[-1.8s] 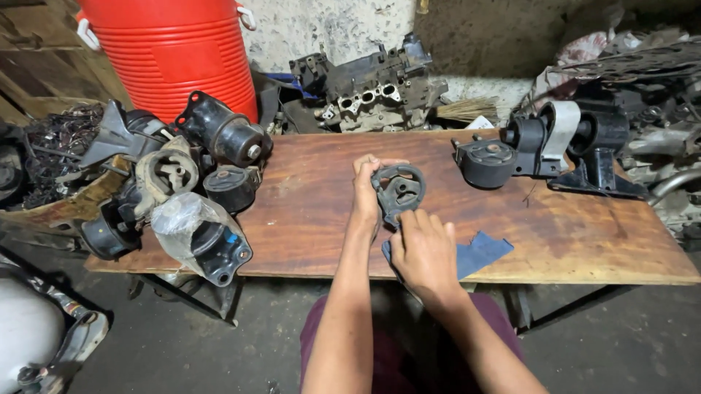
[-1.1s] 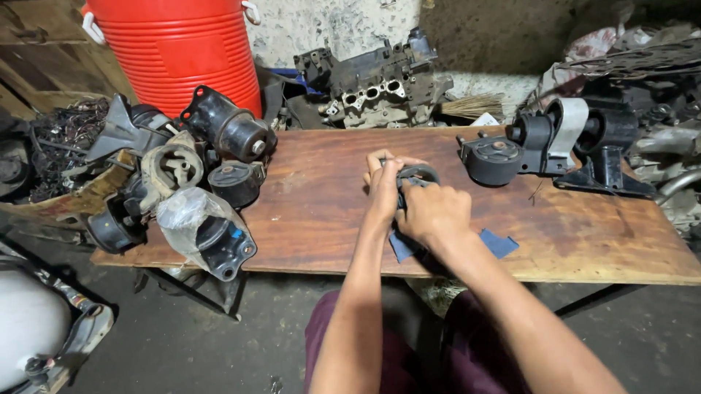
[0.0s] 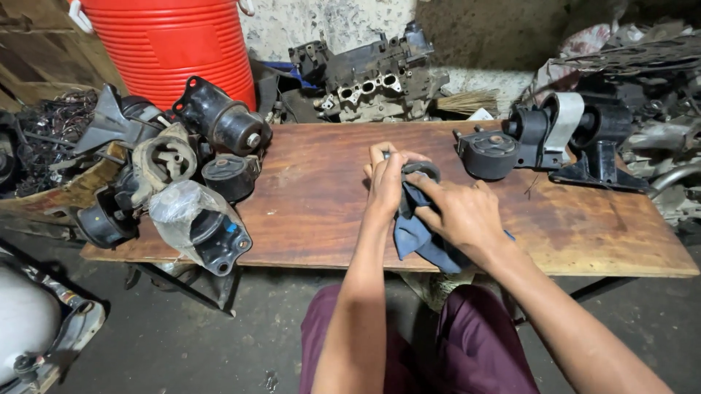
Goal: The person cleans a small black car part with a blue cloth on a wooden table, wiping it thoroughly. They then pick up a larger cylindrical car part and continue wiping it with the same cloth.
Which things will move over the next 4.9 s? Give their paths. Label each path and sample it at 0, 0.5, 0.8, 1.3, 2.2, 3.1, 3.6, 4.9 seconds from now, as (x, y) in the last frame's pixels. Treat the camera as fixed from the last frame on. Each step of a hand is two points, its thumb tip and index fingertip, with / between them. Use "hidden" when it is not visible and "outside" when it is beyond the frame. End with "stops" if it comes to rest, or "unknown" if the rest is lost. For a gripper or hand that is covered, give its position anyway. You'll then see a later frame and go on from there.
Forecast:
small black engine mount: (416, 175) (414, 182) (418, 186) (415, 188) (418, 186) (410, 198) stops
blue cloth: (424, 238) (427, 236) (438, 228) (431, 225) (446, 225) (444, 234) (445, 229) (464, 223)
left hand: (402, 154)/(422, 154) (409, 153)/(427, 155) (408, 154)/(427, 154) (405, 153)/(427, 155) (414, 139)/(415, 156) (417, 126)/(411, 156) (411, 134)/(406, 153) (408, 140)/(402, 159)
right hand: (420, 209)/(413, 176) (426, 192)/(418, 171) (454, 187)/(457, 171) (435, 198)/(440, 174) (440, 189)/(436, 174) (425, 208)/(429, 187) (427, 195)/(427, 179) (434, 192)/(419, 179)

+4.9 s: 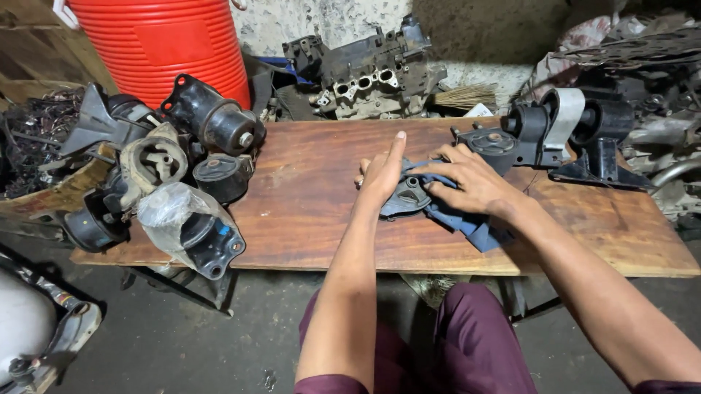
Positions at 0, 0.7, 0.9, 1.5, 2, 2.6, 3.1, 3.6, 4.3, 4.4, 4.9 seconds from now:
small black engine mount: (407, 195) (407, 190) (408, 189) (410, 186) (411, 185) (408, 185) (405, 184) (397, 185) (403, 186) stops
blue cloth: (460, 219) (434, 209) (438, 217) (430, 232) (433, 228) (484, 237) (436, 223) (471, 230) (434, 230) (489, 234) (490, 236)
left hand: (402, 133)/(397, 153) (395, 133)/(395, 158) (393, 135)/(395, 162) (400, 133)/(400, 156) (401, 134)/(404, 160) (398, 137)/(402, 161) (393, 133)/(397, 159) (392, 131)/(397, 156) (389, 135)/(391, 149) (387, 135)/(392, 151) (394, 136)/(401, 158)
right hand: (429, 187)/(414, 174) (426, 211)/(432, 201) (426, 219)/(415, 198) (411, 215)/(401, 195) (413, 206)/(399, 189) (412, 220)/(416, 199) (445, 198)/(440, 178) (394, 220)/(389, 185) (419, 201)/(424, 188) (408, 196)/(416, 180) (424, 225)/(413, 198)

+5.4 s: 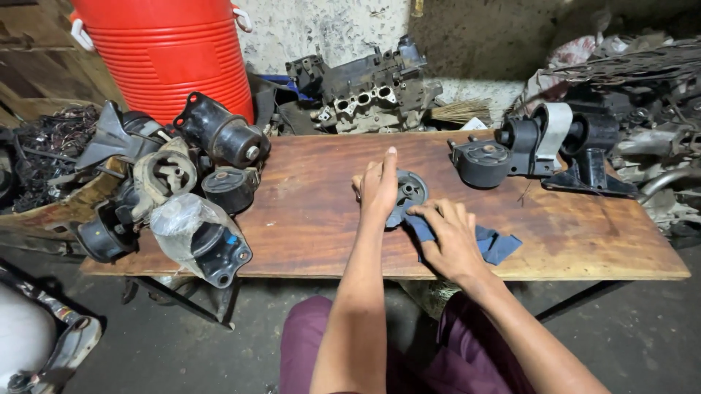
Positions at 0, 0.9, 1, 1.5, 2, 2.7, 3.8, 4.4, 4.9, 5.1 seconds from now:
blue cloth: (484, 241) (483, 241) (485, 242) (443, 235) (485, 238) (481, 234) (494, 240) (446, 240) (448, 214) (491, 237)
left hand: (395, 150)/(400, 169) (398, 151)/(402, 166) (396, 151)/(400, 167) (395, 152)/(397, 163) (394, 151)/(396, 162) (394, 149)/(394, 159) (402, 148)/(398, 165) (410, 163)/(434, 173) (382, 172)/(408, 181) (382, 171)/(410, 180)
right hand: (427, 240)/(412, 213) (417, 224)/(408, 210) (420, 226)/(411, 211) (455, 211)/(450, 200) (414, 229)/(404, 208) (407, 220)/(404, 200) (425, 225)/(424, 200) (427, 197)/(421, 192) (440, 181)/(442, 168) (419, 194)/(408, 179)

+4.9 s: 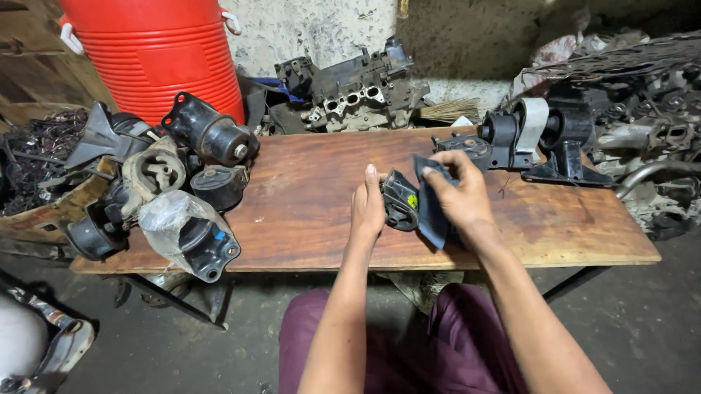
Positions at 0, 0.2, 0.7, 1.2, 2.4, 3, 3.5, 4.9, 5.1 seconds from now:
blue cloth: (432, 208) (473, 230) (471, 230) (421, 237) (473, 232) (464, 229) (470, 232) (429, 232) (436, 219)
left hand: (367, 169)/(394, 178) (367, 168)/(396, 177) (366, 168)/(396, 177) (370, 166)/(392, 175) (372, 167)/(398, 178) (376, 170)/(398, 177) (377, 169)/(397, 177) (385, 178)/(398, 185) (387, 177)/(399, 187)
right hand: (423, 177)/(425, 164) (404, 189)/(393, 175) (403, 193)/(393, 178) (404, 181)/(397, 171) (408, 190)/(396, 177) (395, 202)/(394, 174) (397, 199)/(398, 178) (417, 225)/(417, 208) (439, 195)/(445, 181)

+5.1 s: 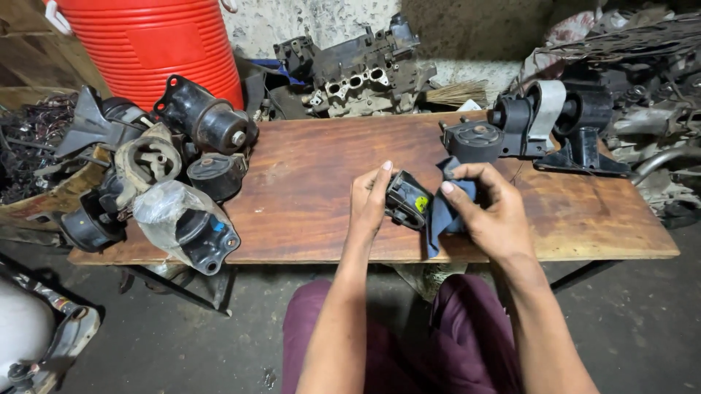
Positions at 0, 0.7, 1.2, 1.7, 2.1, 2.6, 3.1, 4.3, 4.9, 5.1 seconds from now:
small black engine mount: (405, 200) (398, 193) (396, 199) (397, 195) (402, 193) (413, 182) stops
blue cloth: (444, 211) (488, 228) (482, 229) (435, 232) (444, 203) (445, 220) (467, 223) (475, 229) (481, 227) (448, 255)
left hand: (391, 166)/(404, 177) (389, 163)/(404, 174) (388, 162)/(405, 173) (385, 155)/(411, 171) (396, 159)/(398, 165) (424, 138)/(414, 143) (425, 144)/(420, 155) (426, 148)/(421, 159) (426, 146)/(421, 156) (429, 143)/(423, 158)
right hand: (447, 186)/(454, 171) (406, 202)/(406, 201) (399, 186)/(402, 178) (419, 209)/(410, 189) (466, 169)/(470, 153) (421, 211)/(432, 194) (392, 219)/(394, 190) (398, 210)/(397, 199) (406, 220)/(397, 192) (424, 230)/(417, 210)

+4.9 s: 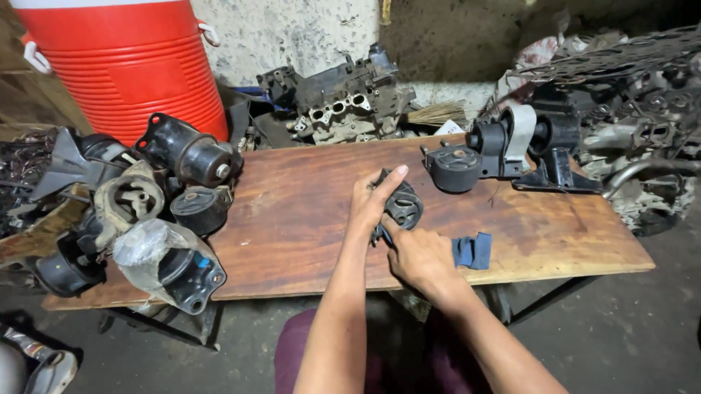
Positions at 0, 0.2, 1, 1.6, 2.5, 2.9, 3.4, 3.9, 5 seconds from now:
small black engine mount: (400, 205) (401, 207) (401, 205) (402, 206) (401, 201) (398, 193) (385, 195) stops
blue cloth: (466, 251) (435, 281) (489, 254) (498, 245) (437, 244) (441, 245) (423, 245) (421, 242) (425, 232)
left hand: (407, 173)/(404, 183) (410, 171)/(405, 185) (407, 165)/(400, 185) (412, 165)/(404, 185) (414, 162)/(408, 175) (391, 147)/(383, 165) (400, 151)/(387, 173) (381, 195)/(363, 182) (407, 221)/(368, 159)
right hand: (393, 247)/(382, 219) (410, 257)/(403, 237) (421, 241)/(411, 217) (426, 229)/(414, 211) (437, 216)/(432, 205) (425, 221)/(423, 199) (407, 211)/(402, 207) (415, 194)/(410, 209) (415, 218)/(407, 197)

